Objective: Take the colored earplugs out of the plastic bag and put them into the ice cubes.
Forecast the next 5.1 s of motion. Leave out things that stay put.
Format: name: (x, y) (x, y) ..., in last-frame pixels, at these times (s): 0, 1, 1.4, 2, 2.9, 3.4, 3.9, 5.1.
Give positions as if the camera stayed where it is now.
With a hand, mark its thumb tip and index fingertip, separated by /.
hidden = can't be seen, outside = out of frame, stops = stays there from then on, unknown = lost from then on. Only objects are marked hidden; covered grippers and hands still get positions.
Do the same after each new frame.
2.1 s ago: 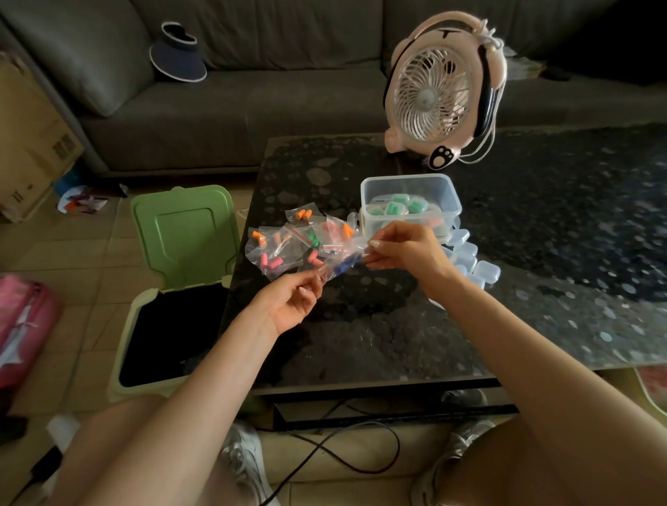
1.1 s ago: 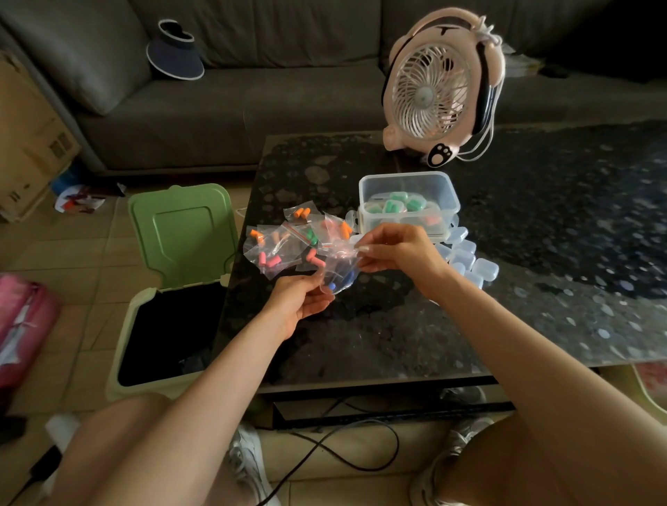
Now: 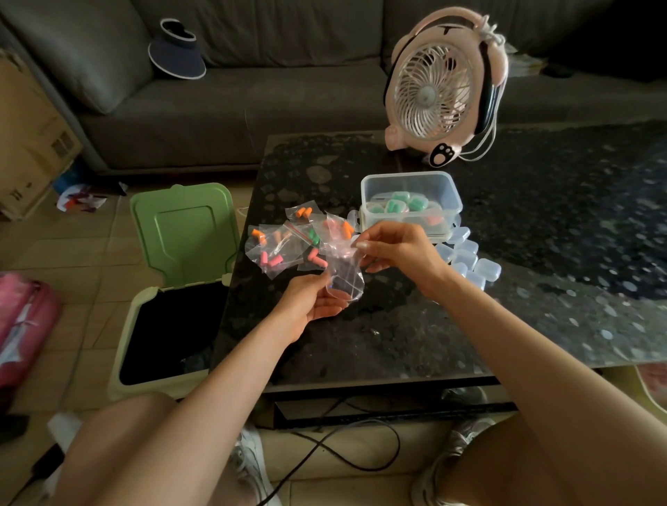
clear zip bag for blue earplugs: (344, 275) (272, 300) (276, 311) (278, 326) stops
blue foam earplug: (338, 286) (339, 299) (339, 299) (339, 299) (339, 299) (339, 299) (339, 299) (323, 263)
blue foam earplug: (344, 277) (331, 282) (331, 282) (331, 282) (331, 282) (331, 282) (330, 286) hidden
small clear plastic case: hidden hidden hidden (408, 275) (346, 270) (341, 269) (304, 258) (310, 267)
left hand: (332, 269)/(341, 281) (270, 253)/(270, 267) (278, 267)/(276, 265) (331, 277)/(329, 267) (352, 280)/(342, 262) (348, 290)/(337, 263) (317, 276)/(300, 253) (327, 279)/(310, 257)
right hand: (359, 247)/(357, 247) (406, 253)/(403, 248) (430, 282)/(437, 256) (408, 277)/(404, 266) (344, 268)/(338, 266) (350, 267)/(347, 254) (329, 277)/(342, 273) (326, 268)/(325, 258)

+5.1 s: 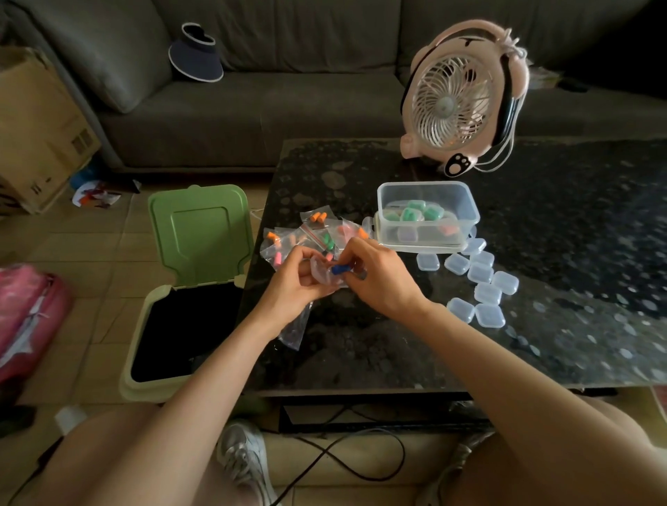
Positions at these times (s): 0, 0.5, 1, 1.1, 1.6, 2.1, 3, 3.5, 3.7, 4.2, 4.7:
clear zip bag for blue earplugs: (294, 330) (294, 330) (294, 330) (294, 330) (294, 330) (294, 330) (251, 285) hidden hidden hidden hidden
blue foam earplug: (340, 269) (338, 278) (341, 278) (340, 277) (345, 287) hidden hidden hidden hidden hidden hidden
small clear plastic case: (326, 272) (330, 273) (331, 271) (330, 269) (340, 276) (375, 247) (396, 210) stops
clear zip bag for orange earplugs: (357, 234) (357, 234) (357, 234) (357, 234) (357, 234) (357, 234) (357, 234) (357, 234) (357, 234) (357, 234) (365, 251)
pair of orange foam earplugs: (363, 233) (363, 233) (363, 233) (363, 233) (363, 233) (363, 233) (363, 233) (363, 233) (363, 233) (363, 233) (366, 248)
left hand: (343, 285)/(326, 262) (337, 286)/(322, 262) (339, 286)/(326, 261) (338, 284)/(325, 259) (342, 294)/(342, 262) (321, 282)/(313, 257) (243, 269)/(230, 249) (211, 316)/(185, 302) (226, 283)/(210, 266) (347, 266)/(344, 248) (348, 270)/(351, 253)
right hand: (342, 274)/(341, 264) (345, 260)/(345, 254) (343, 266)/(337, 258) (343, 266)/(336, 258) (331, 270)/(337, 261) (366, 242)/(374, 234) (362, 252)/(355, 241) (337, 290)/(331, 264) (351, 291)/(344, 267) (366, 288)/(352, 266) (366, 279)/(346, 266)

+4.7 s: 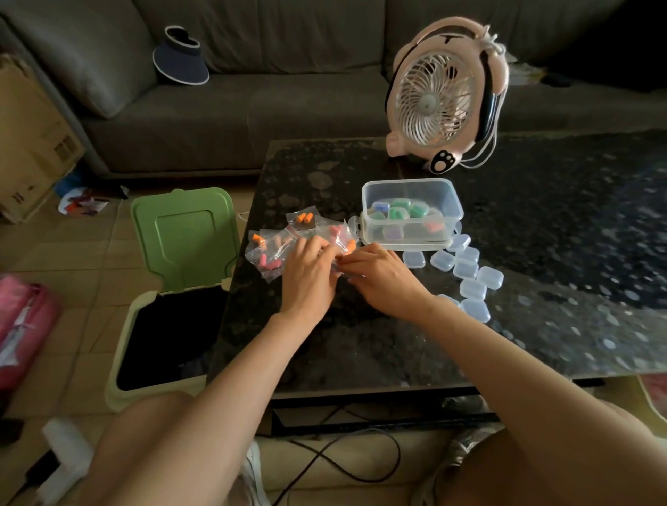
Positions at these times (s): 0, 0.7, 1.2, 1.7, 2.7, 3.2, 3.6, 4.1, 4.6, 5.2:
clear zip bag for orange earplugs: (346, 250) (344, 277) (334, 290) (338, 289) (335, 278) (343, 286) (339, 295) (348, 281) (343, 279) (335, 281)
pair of orange foam earplugs: (350, 247) (341, 287) (334, 299) (338, 301) (327, 287) (335, 297) (340, 304) (355, 287) (354, 281) (351, 278)
left hand: (333, 269)/(336, 252) (345, 258)/(345, 251) (351, 261)/(333, 271) (357, 266)/(342, 251) (338, 272)/(332, 275) (350, 276)/(338, 275) (334, 277)/(330, 276) (329, 261)/(327, 262) (314, 257)/(313, 263) (313, 276)/(317, 284)
right hand: (351, 278)/(331, 266) (357, 262)/(356, 259) (355, 271)/(355, 258) (355, 269)/(360, 266) (358, 285)/(345, 271) (352, 279)/(353, 274) (349, 275)/(353, 271) (351, 266)/(353, 241) (369, 274)/(363, 261) (372, 287)/(366, 276)

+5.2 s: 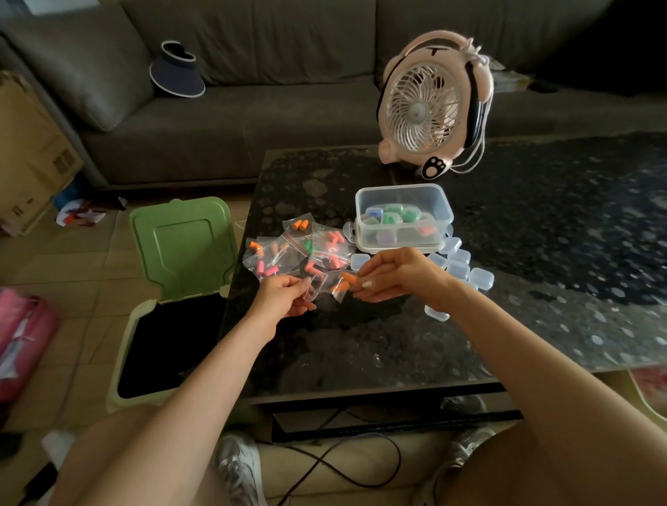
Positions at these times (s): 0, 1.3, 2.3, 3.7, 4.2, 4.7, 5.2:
clear zip bag for orange earplugs: (330, 285) (334, 289) (359, 294) (364, 305) stops
pair of orange foam earplugs: (346, 282) (324, 306) (310, 298) (321, 305) stops
small clear plastic case: (360, 262) (360, 262) (360, 262) (321, 266) (317, 275) (317, 281) (281, 276)
left hand: (309, 281)/(313, 288) (315, 289)/(315, 300) (333, 299)/(314, 283) (339, 283)/(316, 261) (330, 294)/(311, 274) (330, 297)/(308, 271) (296, 288)/(264, 266)
right hand: (366, 290)/(360, 280) (353, 273)/(351, 262) (371, 260)/(374, 258) (318, 269)/(330, 284) (312, 274)/(317, 286) (324, 275)/(316, 271) (328, 304)/(316, 296)

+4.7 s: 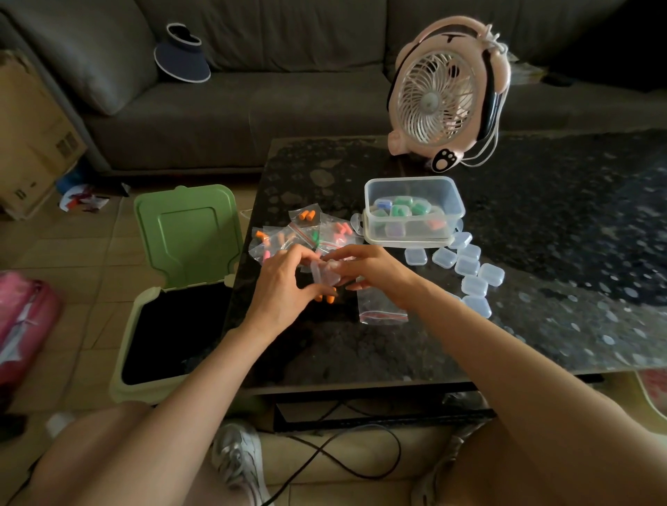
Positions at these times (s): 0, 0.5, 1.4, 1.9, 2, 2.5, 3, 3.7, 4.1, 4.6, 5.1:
pair of orange foam earplugs: (326, 297) (326, 294) (324, 295) (316, 283) (317, 285) (320, 276) (345, 251) (380, 210) (380, 214) (379, 220) (378, 225)
small clear plastic case: (325, 272) (289, 267) (293, 288) (308, 286) (311, 285) (314, 274) (348, 248) (383, 206) (382, 210) (380, 216) (378, 222)
left hand: (338, 289)/(316, 262) (303, 279)/(271, 256) (307, 298)/(284, 273) (321, 304)/(301, 275) (322, 300)/(302, 273) (325, 288)/(306, 263) (341, 275)/(317, 251) (339, 257)/(331, 238) (331, 245)/(332, 225) (325, 237)/(324, 236) (363, 287)/(343, 259)
right hand: (332, 267)/(323, 262) (334, 296)/(323, 288) (328, 292)/(320, 282) (311, 290)/(312, 257) (307, 292)/(310, 257) (313, 259)/(320, 257) (343, 251)/(349, 233) (381, 203)/(399, 187) (369, 229)/(364, 220) (368, 242)/(361, 234) (363, 286)/(361, 273)

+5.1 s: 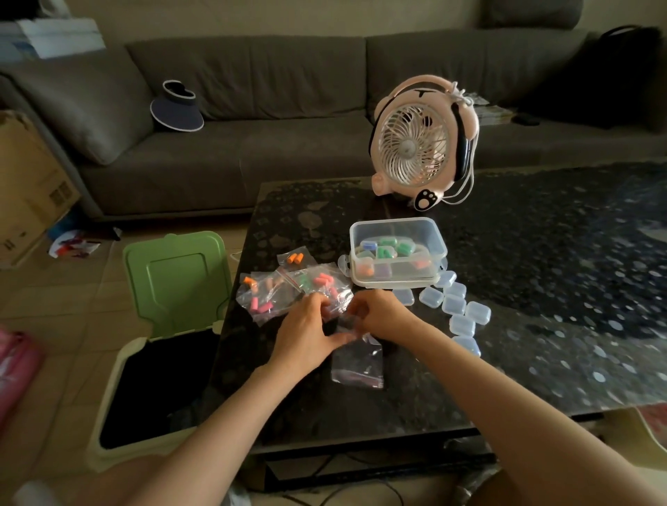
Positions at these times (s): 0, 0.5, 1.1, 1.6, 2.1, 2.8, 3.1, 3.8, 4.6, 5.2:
clear zip bag for orange earplugs: (357, 358) (210, 317) hidden hidden hidden hidden hidden hidden hidden hidden
clear zip bag with coral earplugs: (309, 307) (309, 307) (309, 307) (314, 306) (340, 312) (326, 327) (325, 337) (325, 342) (330, 346) (321, 350)
left hand: (351, 332)/(331, 304) (198, 313)/(200, 316) (187, 347)/(184, 347) (300, 308)/(299, 305) (338, 301)/(338, 300) (327, 304)/(328, 308) (336, 306)/(317, 317) (336, 310)/(318, 318) (332, 317)/(325, 317) (333, 323)/(317, 324)
right hand: (351, 330)/(350, 317) (324, 329)/(314, 287) (327, 314)/(327, 290) (344, 307)/(336, 291) (348, 312)/(343, 298) (344, 308)/(341, 291) (338, 313)/(335, 300) (341, 315)/(345, 307) (346, 316)/(347, 312) (343, 324)/(346, 315)

